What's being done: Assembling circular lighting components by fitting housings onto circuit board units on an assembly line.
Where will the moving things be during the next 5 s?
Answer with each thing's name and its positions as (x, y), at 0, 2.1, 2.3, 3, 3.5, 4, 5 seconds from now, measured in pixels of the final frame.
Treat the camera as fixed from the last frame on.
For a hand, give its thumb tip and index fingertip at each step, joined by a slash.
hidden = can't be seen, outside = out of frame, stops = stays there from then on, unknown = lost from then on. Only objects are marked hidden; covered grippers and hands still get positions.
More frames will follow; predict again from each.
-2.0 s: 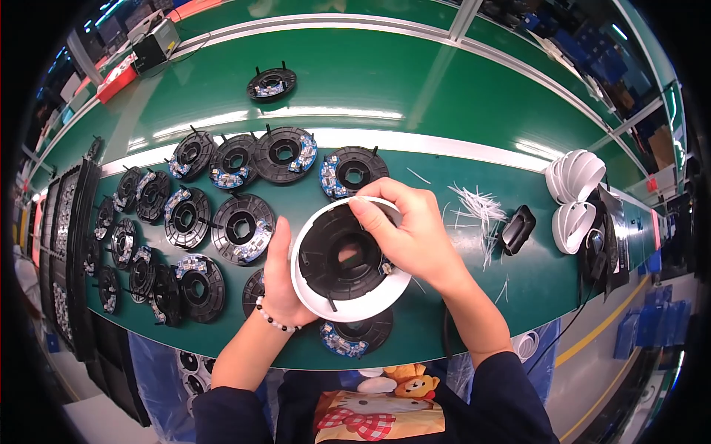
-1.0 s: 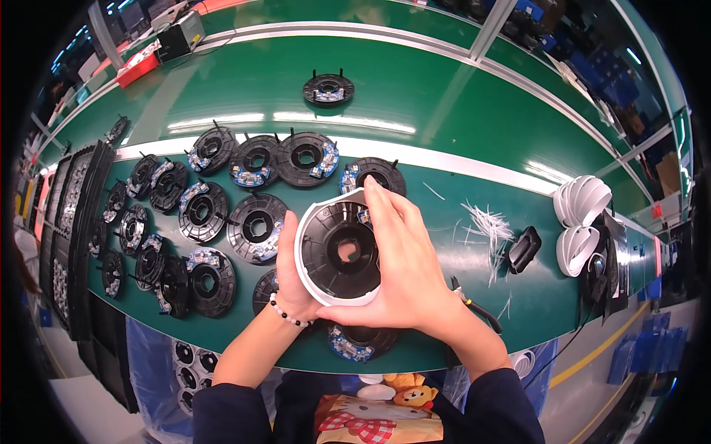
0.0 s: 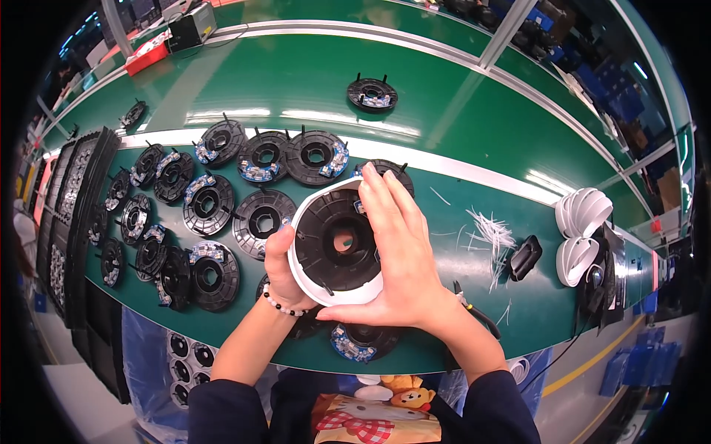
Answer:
black disc with circuit board: (342, 240) (168, 340) (172, 339) (188, 324) (200, 324) (195, 324) hidden
white ring housing: (343, 243) (167, 340) (172, 339) (188, 324) (200, 324) (195, 325) hidden
left hand: (280, 225)/(345, 195) (167, 351)/(170, 346) (172, 343)/(174, 338) (191, 331)/(193, 326) (201, 333)/(204, 330) (204, 327)/(200, 323) (178, 299)/(167, 284)

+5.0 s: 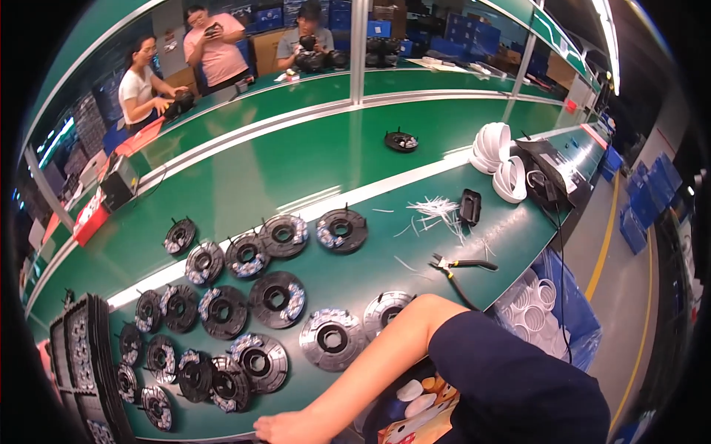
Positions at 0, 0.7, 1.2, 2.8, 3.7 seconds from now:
black disc with circuit board: (401, 141) (408, 143) (414, 137) (377, 272) (377, 272)
black disc with circuit board: (179, 235) (179, 235) (179, 235) (239, 213) (393, 218)
black printed cardboard sheet: (554, 170) (554, 170) (554, 170) (554, 170) (539, 167)
left hand: (235, 424)/(216, 418) (283, 419)/(250, 434) (282, 416)/(245, 430) (246, 220)/(230, 193) (247, 250)/(244, 232)
right hand: outside (415, 158)/(417, 148) (412, 154)/(410, 140) (445, 289)/(437, 274) (557, 206)/(556, 203)

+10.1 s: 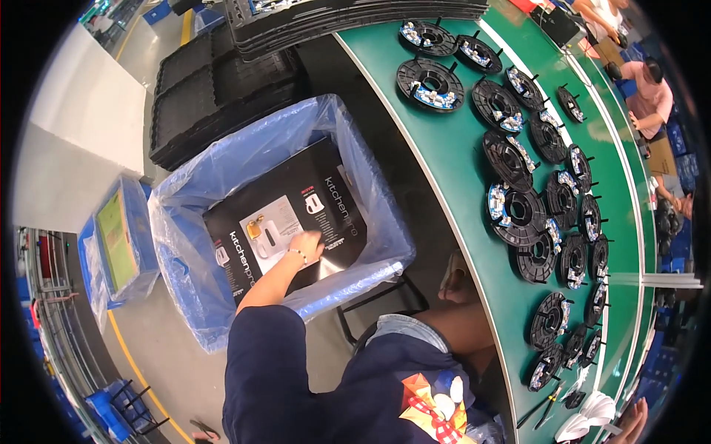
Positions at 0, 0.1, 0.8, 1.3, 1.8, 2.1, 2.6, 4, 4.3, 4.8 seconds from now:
black printed cardboard sheet: (284, 222) (287, 219) (301, 213) (292, 211) (291, 210) (288, 209) (300, 203) (300, 214) (483, 317) (483, 317)
left hand: (322, 250)/(318, 233) (331, 234)/(324, 208) (343, 273)/(352, 248) (282, 302)/(282, 283) (251, 293)/(233, 299) (238, 297)/(230, 297) (244, 290)/(240, 292) (250, 270)/(227, 264) (270, 243)/(273, 248) (481, 200)/(498, 176)
right hand: (640, 409)/(642, 402) (623, 413)/(624, 407) (477, 294)/(487, 275) (483, 290)/(489, 271) (480, 278)/(481, 261) (479, 278)/(479, 261) (475, 279)/(478, 260) (477, 274)/(476, 251) (448, 277)/(463, 249) (448, 390)/(456, 382)

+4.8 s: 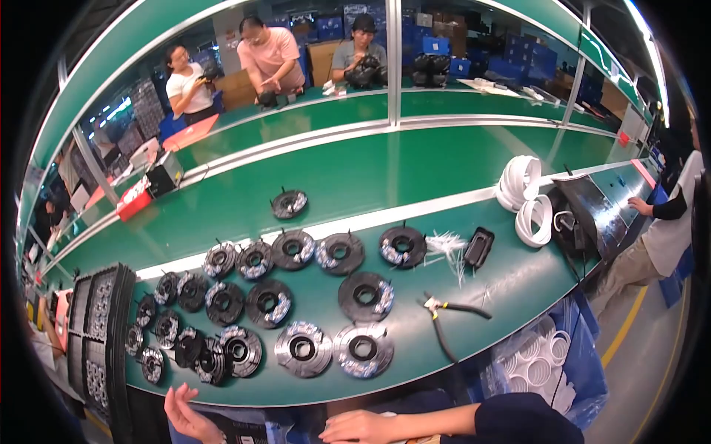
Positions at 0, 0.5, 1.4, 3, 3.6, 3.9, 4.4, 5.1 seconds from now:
black disc with circuit board: (289, 204) (289, 204) (289, 204) (339, 191) (287, 259) (253, 268) (339, 280) (316, 294)
white ring housing: (534, 220) (534, 220) (534, 220) (548, 248) (536, 283) (536, 279) (340, 261) (318, 276)
left hand: (178, 401)/(170, 387) (370, 193)/(379, 185) outside (327, 199)/(328, 190) (273, 276)/(267, 256) (254, 281)/(243, 256) (316, 286)/(317, 265) (263, 273)/(309, 260)
right hand: outside/(326, 441) outside (373, 434)/(358, 432) (535, 243)/(540, 244) (526, 301)/(542, 253) (529, 298)/(543, 246) (341, 312)/(351, 215) (326, 326)/(328, 231)

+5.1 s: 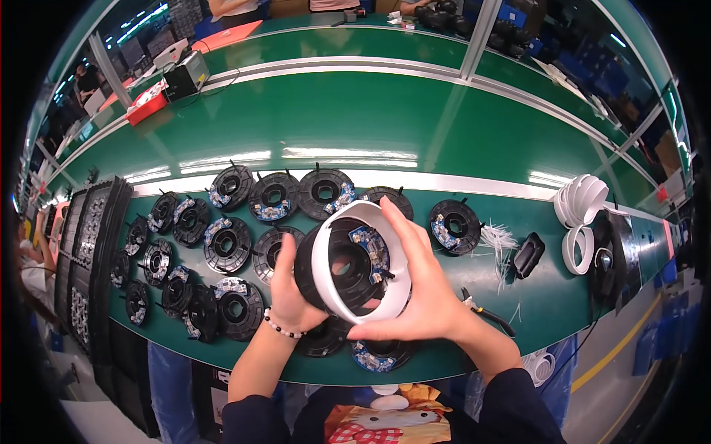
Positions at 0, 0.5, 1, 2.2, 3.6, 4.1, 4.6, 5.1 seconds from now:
black disc with circuit board: (342, 266) (342, 272) (340, 277) (521, 291) (256, 437) hidden hidden hidden
white ring housing: (361, 263) (353, 273) (339, 281) (565, 297) (250, 439) hidden hidden hidden
white ring housing: (579, 249) (579, 249) (579, 249) (579, 249) (579, 249) (579, 249) (579, 246) (598, 281)
left hand: (282, 234)/(347, 227) (296, 245)/(344, 231) (267, 247)/(345, 230) (351, 240)/(374, 238) (255, 440)/(258, 437) (247, 372)/(218, 367) (125, 337)/(100, 335) (377, 269)/(359, 250)
right hand: (357, 329)/(392, 205) (358, 336)/(382, 213) (353, 331)/(358, 224) (499, 327)/(503, 320) (362, 422)/(345, 417) (516, 330)/(520, 322) (565, 252)/(569, 255) (584, 302)/(586, 298)

